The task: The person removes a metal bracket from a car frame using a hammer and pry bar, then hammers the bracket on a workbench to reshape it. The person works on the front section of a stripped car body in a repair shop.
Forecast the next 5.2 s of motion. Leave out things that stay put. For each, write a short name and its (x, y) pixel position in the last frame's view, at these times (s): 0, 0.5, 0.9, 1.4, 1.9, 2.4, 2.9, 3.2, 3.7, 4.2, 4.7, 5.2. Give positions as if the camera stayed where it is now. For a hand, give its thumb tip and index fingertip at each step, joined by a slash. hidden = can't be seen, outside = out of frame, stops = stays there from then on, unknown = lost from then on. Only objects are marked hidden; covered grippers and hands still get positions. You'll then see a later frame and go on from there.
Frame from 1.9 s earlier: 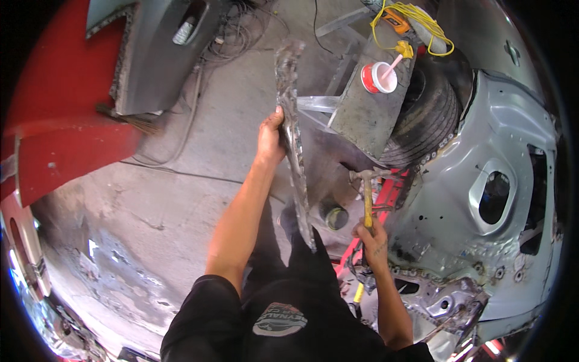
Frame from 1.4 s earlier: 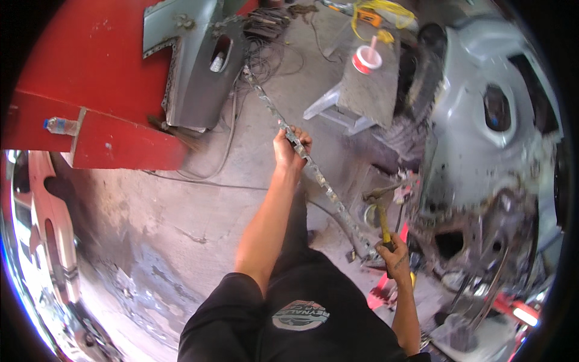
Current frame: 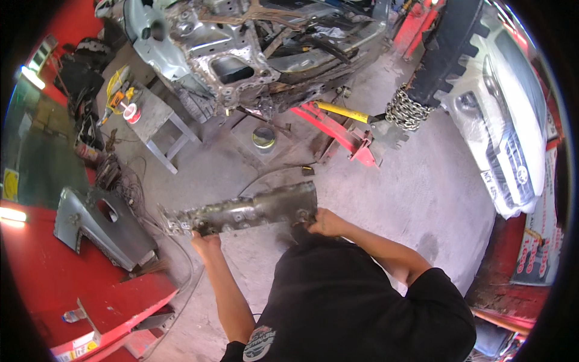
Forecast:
long perforated metal bracket: (244, 212) (277, 197) (286, 188) (287, 176) (308, 175) (307, 168) (290, 153) (291, 146) (290, 143) (296, 151) (285, 158) (285, 158)
yellow-handled hammer: (305, 224) (342, 221) (361, 204) (355, 192) (333, 179) (336, 167) (318, 152) (325, 147) (323, 144) (311, 156) (302, 162) (302, 162)
paint can with black and green lid: (263, 138) (263, 138) (263, 138) (263, 138) (263, 138) (263, 138) (263, 138) (263, 138) (263, 141) (250, 165) (245, 162) (243, 160)
left hand: (191, 230)/(194, 218) (230, 200)/(235, 191) (255, 189)/(258, 186) (267, 178)/(272, 180) (302, 185)/(306, 185) (311, 175)/(312, 175) (276, 177)/(274, 180) (264, 144)/(266, 153) (266, 150)/(265, 156) (249, 174)/(249, 183) (243, 170)/(243, 176) (244, 169)/(242, 176)
right hand: (308, 232)/(307, 224) (355, 231)/(353, 222) (379, 209)/(374, 206) (367, 197)/(365, 196) (333, 165)/(336, 177) (327, 156)/(327, 164) (314, 145)/(311, 151) (320, 138)/(318, 144) (317, 137)/(315, 141) (307, 149)/(306, 151) (290, 142)/(290, 138) (275, 117)/(274, 112)

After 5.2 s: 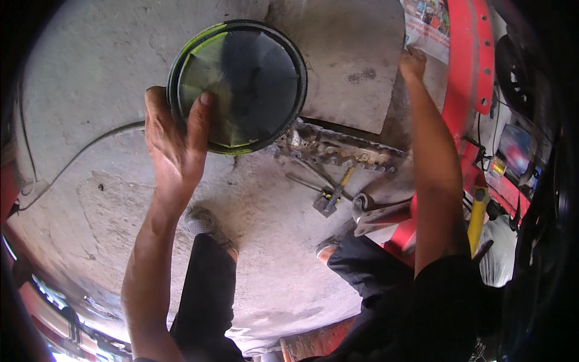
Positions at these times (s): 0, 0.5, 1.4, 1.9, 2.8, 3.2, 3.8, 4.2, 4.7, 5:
paint can with black and green lid: (237, 87) (238, 89) (285, 298) hidden hidden hidden hidden hidden hidden hidden
colorful newspaper sheet: (427, 25) (416, 18) (308, 267) (291, 288) (284, 306) (285, 289) (291, 280) stops
left hand: (209, 95)/(182, 108) (209, 98)/(184, 107) (287, 275)/(282, 258) (276, 264)/(268, 240) (264, 282)/(271, 263) (260, 274)/(265, 263) (349, 326)/(343, 311) (350, 339)/(351, 324) (349, 328)/(344, 321) (317, 341)/(306, 333)
right hand: (399, 52)/(405, 46) (407, 54)/(411, 48) (317, 319)/(316, 304) (280, 332)/(274, 320) (294, 288)/(276, 265) (300, 263)/(293, 244) (430, 312)/(439, 302) (417, 336)/(418, 334) (378, 327)/(382, 325) (357, 330)/(359, 326)

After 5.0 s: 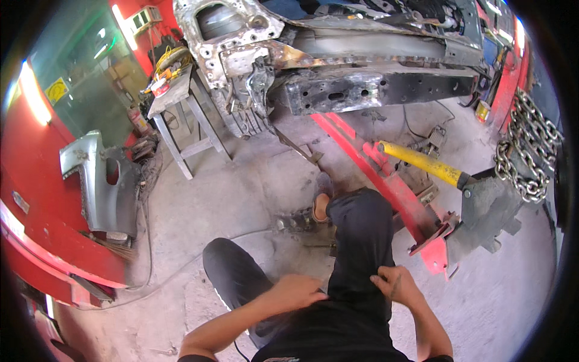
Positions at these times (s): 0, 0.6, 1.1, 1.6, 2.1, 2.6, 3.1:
left hand: (326, 296)/(312, 291) (263, 325)/(264, 322) (261, 329)/(262, 325) (261, 314)/(263, 311) (266, 315)/(269, 311) (278, 320)/(275, 313) (260, 174)/(260, 175)
right hand: (373, 279)/(383, 281) (362, 262)/(369, 260) (358, 278)/(367, 276) (373, 217)/(386, 217) (356, 208)/(357, 208) (324, 205)/(326, 207) (330, 226)/(331, 231)

